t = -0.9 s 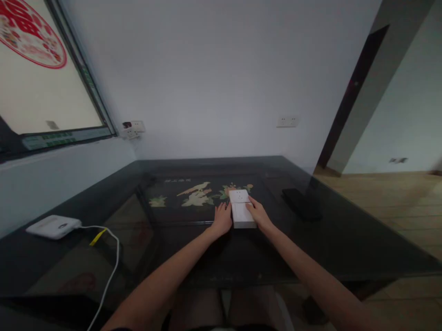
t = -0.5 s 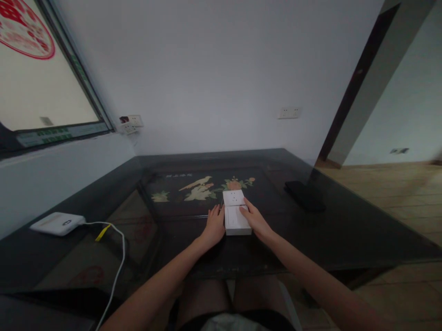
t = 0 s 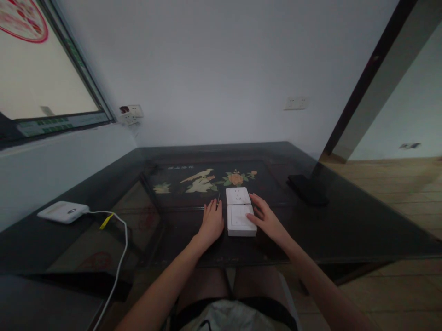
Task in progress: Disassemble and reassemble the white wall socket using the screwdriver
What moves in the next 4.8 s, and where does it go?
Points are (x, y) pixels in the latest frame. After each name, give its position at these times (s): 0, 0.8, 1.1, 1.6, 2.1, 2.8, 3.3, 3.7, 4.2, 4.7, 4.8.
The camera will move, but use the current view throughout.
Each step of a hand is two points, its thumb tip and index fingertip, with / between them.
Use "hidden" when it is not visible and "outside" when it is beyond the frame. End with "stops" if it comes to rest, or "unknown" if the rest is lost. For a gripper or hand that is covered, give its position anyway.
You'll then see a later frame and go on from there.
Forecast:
white switch faceplate frame: (241, 218) (241, 216) (242, 215) (254, 202) (258, 195) (270, 189) (191, 205) (176, 212) stops
white socket faceplate frame: (238, 196) (238, 196) (238, 196) (239, 193) (240, 193) (177, 184) (171, 192) stops
yellow and black screwdriver: hidden (213, 217) (213, 217) (213, 217) (213, 217) (213, 217) (213, 217) (213, 217) (212, 220) (204, 217) (203, 213)
left hand: (219, 217)/(221, 202) (233, 231)/(230, 206) (233, 232)/(228, 207) (237, 200)/(241, 191) (242, 201)/(245, 188) (180, 182)/(174, 175) (177, 196)/(170, 184) (175, 190)/(174, 185) (190, 195)/(193, 191) (196, 198)/(198, 192) (196, 198)/(198, 192)
right hand: (247, 215)/(249, 195) (249, 229)/(248, 206) (250, 226)/(250, 207) (263, 208)/(262, 200) (270, 203)/(268, 196) (284, 194)/(268, 195) (199, 193)/(196, 196) (179, 203)/(181, 200) (213, 219)/(205, 215) (205, 216)/(201, 218) (206, 212)/(201, 213)

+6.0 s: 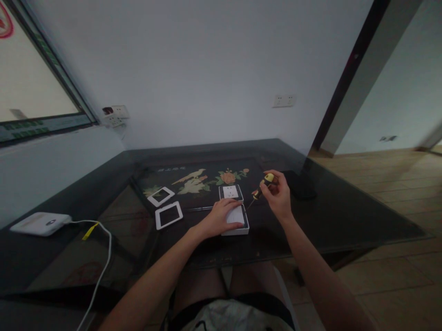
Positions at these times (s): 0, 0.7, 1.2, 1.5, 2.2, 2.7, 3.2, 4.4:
yellow and black screwdriver: (263, 185) (281, 209) (274, 211) (276, 201) (264, 196) (263, 198) (266, 197) (260, 181)
white switch rocker cover: (240, 215) (239, 216) (237, 211) (212, 193) (212, 201) stops
white switch rocker cover: (231, 218) (231, 218) (231, 218) (231, 218) (227, 215) (228, 216) (222, 206) hidden
left hand: (242, 227)/(245, 205) (243, 225)/(243, 205) (242, 219)/(242, 203) (216, 198)/(214, 187) (227, 218)/(229, 202) (230, 224)/(232, 208) (222, 211)/(223, 198) (218, 202)/(222, 198)
right hand: (260, 184)/(266, 175) (275, 211)/(277, 210) (269, 214)/(266, 212) (275, 202)/(270, 199) (261, 191)/(266, 190) (261, 191)/(266, 192) (265, 191)/(269, 189) (258, 176)/(259, 171)

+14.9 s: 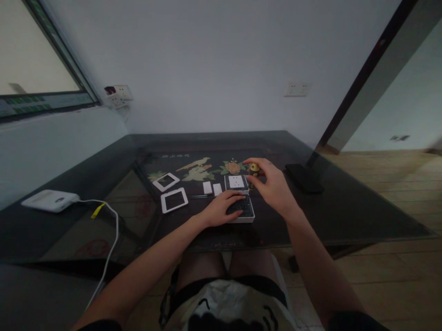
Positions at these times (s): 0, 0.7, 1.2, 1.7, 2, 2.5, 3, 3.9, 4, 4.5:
yellow and black screwdriver: (253, 173) (249, 174) (256, 170) (242, 169) (217, 163) (212, 170) (214, 171) (227, 176) (228, 175) (231, 179)
left hand: (242, 212)/(247, 199) (242, 213)/(247, 199) (239, 206)/(244, 192) (242, 173)/(243, 160) (221, 161)/(223, 155) (212, 166)/(213, 159) (213, 167)/(215, 159) (235, 173)/(235, 168) (237, 173)/(237, 168) (240, 178)/(240, 173)
right hand: (249, 175)/(243, 165) (244, 178)/(238, 164) (254, 173)/(252, 157) (241, 176)/(249, 156) (238, 180)/(241, 167) (251, 194)/(247, 191) (249, 197)/(245, 194) (249, 220)/(242, 194) stops

